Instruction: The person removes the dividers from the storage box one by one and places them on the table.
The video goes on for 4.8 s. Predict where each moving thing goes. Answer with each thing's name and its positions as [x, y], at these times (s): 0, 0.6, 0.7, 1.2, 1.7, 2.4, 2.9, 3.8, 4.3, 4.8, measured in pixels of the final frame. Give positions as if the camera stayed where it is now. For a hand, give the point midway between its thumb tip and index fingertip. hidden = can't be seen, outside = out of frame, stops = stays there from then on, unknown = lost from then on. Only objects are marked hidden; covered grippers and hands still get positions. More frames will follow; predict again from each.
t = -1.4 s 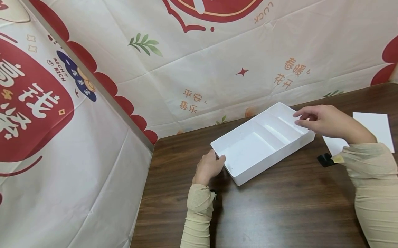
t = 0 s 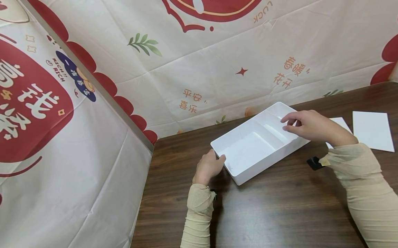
right hand: [290, 127] [279, 132] [279, 132] [276, 132] [273, 134] [273, 136] [273, 138] [272, 138] [275, 138] [275, 137]

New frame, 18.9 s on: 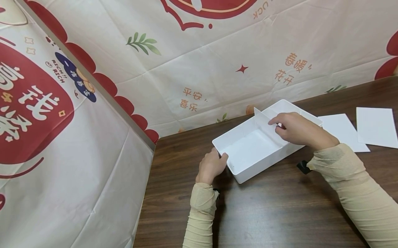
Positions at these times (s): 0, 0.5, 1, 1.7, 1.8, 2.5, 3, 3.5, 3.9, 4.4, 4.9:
white plastic divider: [271, 128] [270, 128] [270, 128] [271, 126] [271, 126] [271, 125] [272, 124] [273, 123] [273, 122] stops
right hand: [278, 126] [278, 126] [278, 126] [279, 123] [279, 123] [280, 122] [281, 121] [282, 119] [284, 118] stops

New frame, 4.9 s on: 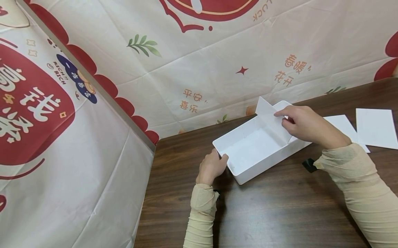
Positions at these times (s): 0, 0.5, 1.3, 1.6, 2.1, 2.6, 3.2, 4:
white plastic divider: [275, 121] [276, 121] [284, 120] [295, 120] [325, 123] [348, 131] [361, 143] [368, 164]
right hand: [285, 119] [286, 118] [296, 117] [309, 117] [341, 121] [366, 130] [380, 142] [388, 161]

